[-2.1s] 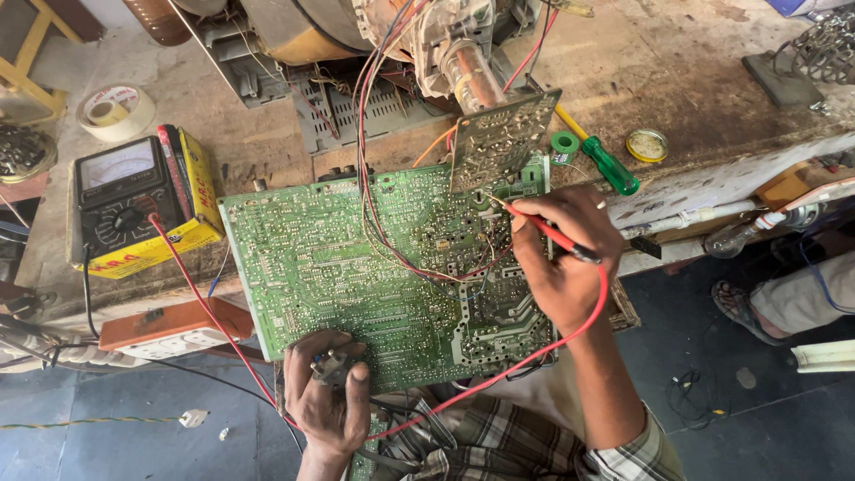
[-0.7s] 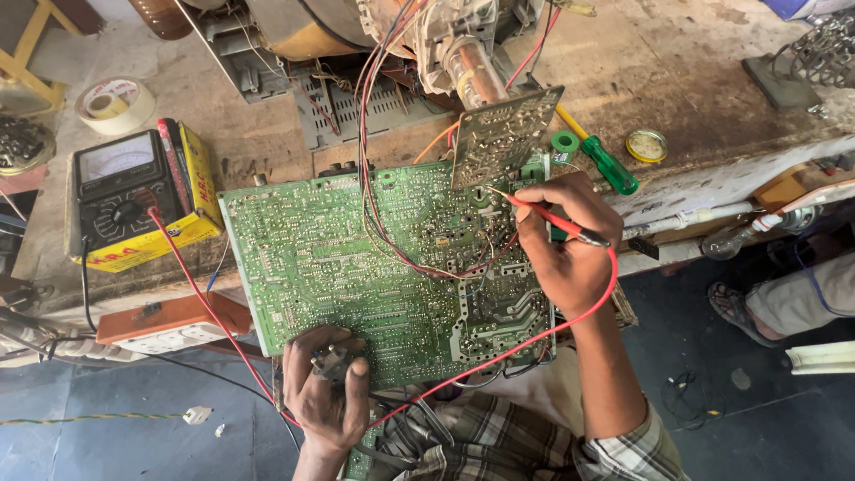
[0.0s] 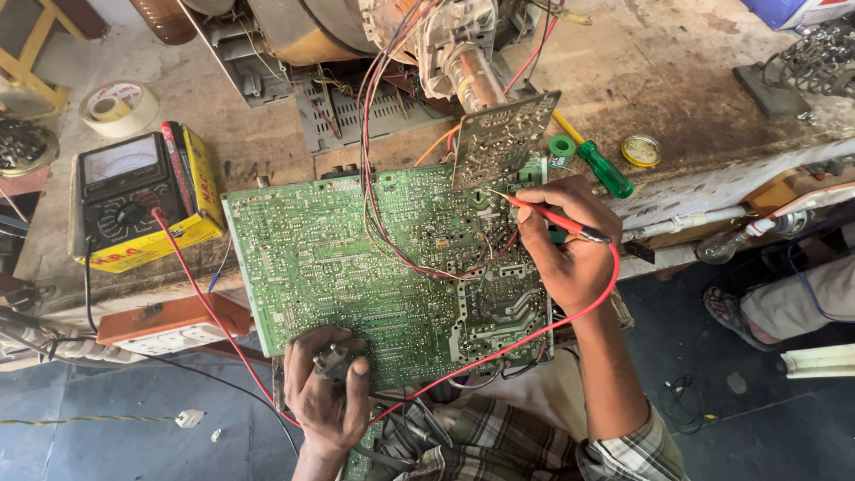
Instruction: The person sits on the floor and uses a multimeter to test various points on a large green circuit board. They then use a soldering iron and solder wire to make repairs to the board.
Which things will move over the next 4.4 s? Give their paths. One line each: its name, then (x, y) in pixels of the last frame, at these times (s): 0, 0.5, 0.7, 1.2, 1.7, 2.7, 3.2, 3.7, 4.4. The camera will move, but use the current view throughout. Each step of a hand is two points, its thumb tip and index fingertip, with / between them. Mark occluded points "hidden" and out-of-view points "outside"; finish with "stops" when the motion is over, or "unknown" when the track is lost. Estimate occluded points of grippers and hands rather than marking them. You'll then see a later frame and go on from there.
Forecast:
red multimeter probe: (556, 218) (554, 220) (557, 221) (556, 221) (564, 226) (529, 243) (527, 243) (537, 248) (541, 240)
right hand: (523, 206)/(526, 196) (521, 207)/(523, 197) (523, 207)/(527, 197) (521, 207)/(523, 197) (529, 209)/(531, 198) (515, 222)/(515, 202) (511, 221)/(512, 200) (519, 225)/(519, 206) (524, 219)/(527, 201)

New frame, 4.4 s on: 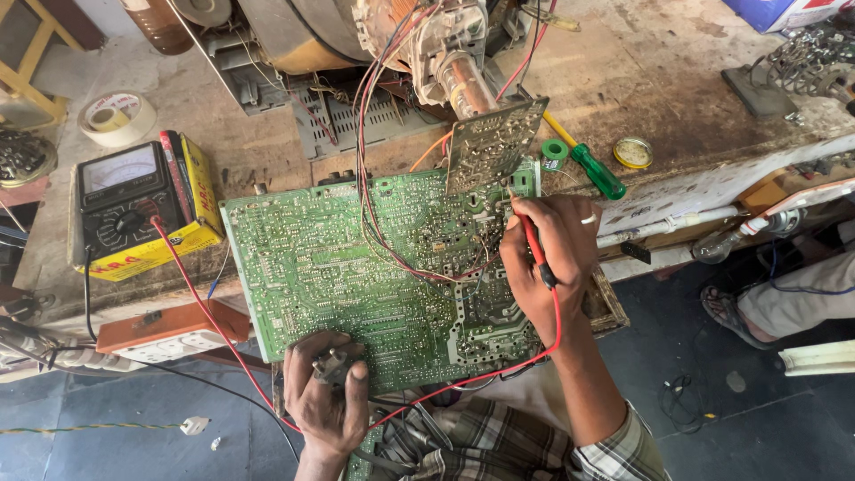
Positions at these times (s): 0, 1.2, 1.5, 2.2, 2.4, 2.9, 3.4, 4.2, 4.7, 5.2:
red multimeter probe: (533, 242) (529, 246) (529, 246) (528, 247) (527, 247) (532, 250) (602, 242) (577, 377) stops
right hand: (517, 222)/(518, 204) (511, 222)/(511, 206) (511, 226)/(510, 208) (511, 226)/(509, 211) (510, 226)/(508, 211) (509, 228)/(506, 212) (578, 229)/(587, 211) (580, 299)/(566, 281) (567, 281)/(558, 275) (554, 273)/(552, 271)

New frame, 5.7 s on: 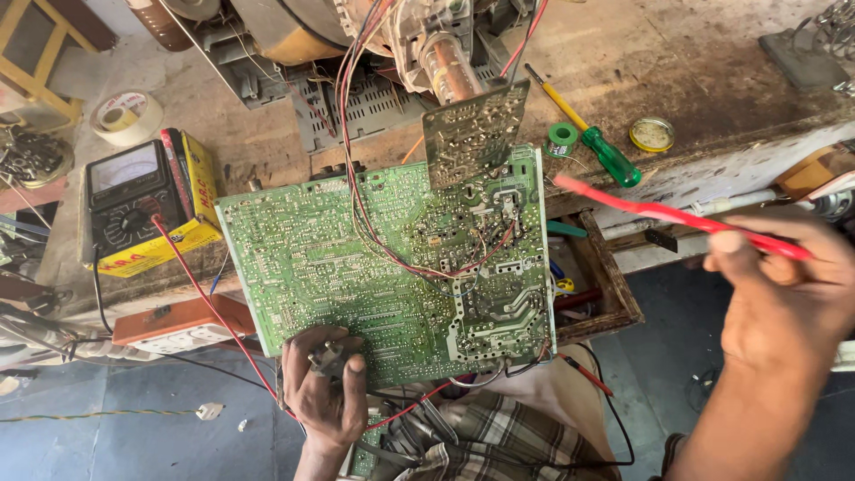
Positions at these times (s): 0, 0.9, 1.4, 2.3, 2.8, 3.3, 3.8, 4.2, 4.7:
red toothbrush: (681, 218) (565, 196) (552, 194) (655, 224) (595, 236) (597, 237) (595, 238) stops
right hand: (715, 239)/(729, 233) (614, 180)/(634, 182) (599, 183)/(615, 181) (689, 221)/(700, 225) (587, 234)/(599, 229) (584, 233)/(594, 230) (582, 233)/(592, 229) stops

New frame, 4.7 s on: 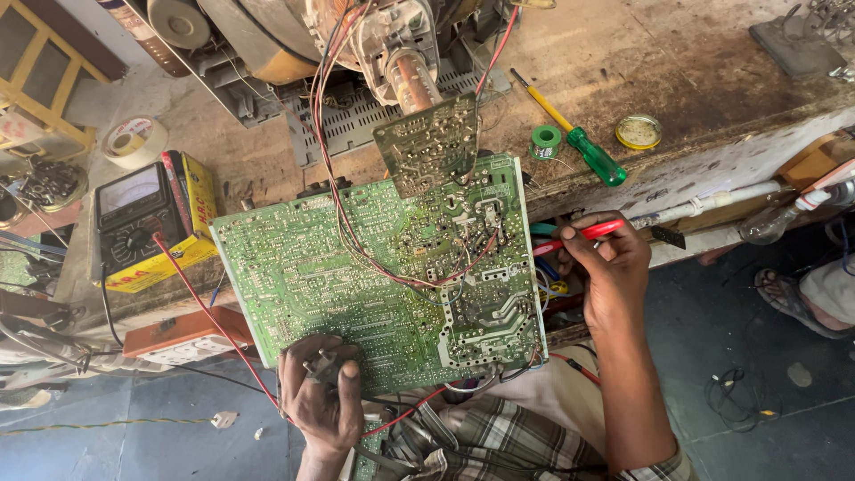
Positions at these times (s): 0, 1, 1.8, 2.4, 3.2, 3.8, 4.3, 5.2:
large green circuit board: (381, 285) (381, 284) (384, 285) (381, 282) (397, 316) (415, 329) (419, 333) (417, 338)
red toothbrush: (566, 239) (565, 239) (589, 219) stops
left hand: (353, 358)/(350, 348) (353, 361)/(348, 348) (358, 364)/(351, 352) (363, 364)/(354, 352) (356, 369)/(348, 357) (348, 358)/(326, 312) stops
right hand: (567, 233)/(576, 230) (565, 234)/(576, 229) (558, 214)/(568, 189) (514, 167)/(502, 181) (541, 213)/(541, 195) (573, 246)/(555, 234) (565, 249)/(549, 228) (564, 264)/(555, 234)

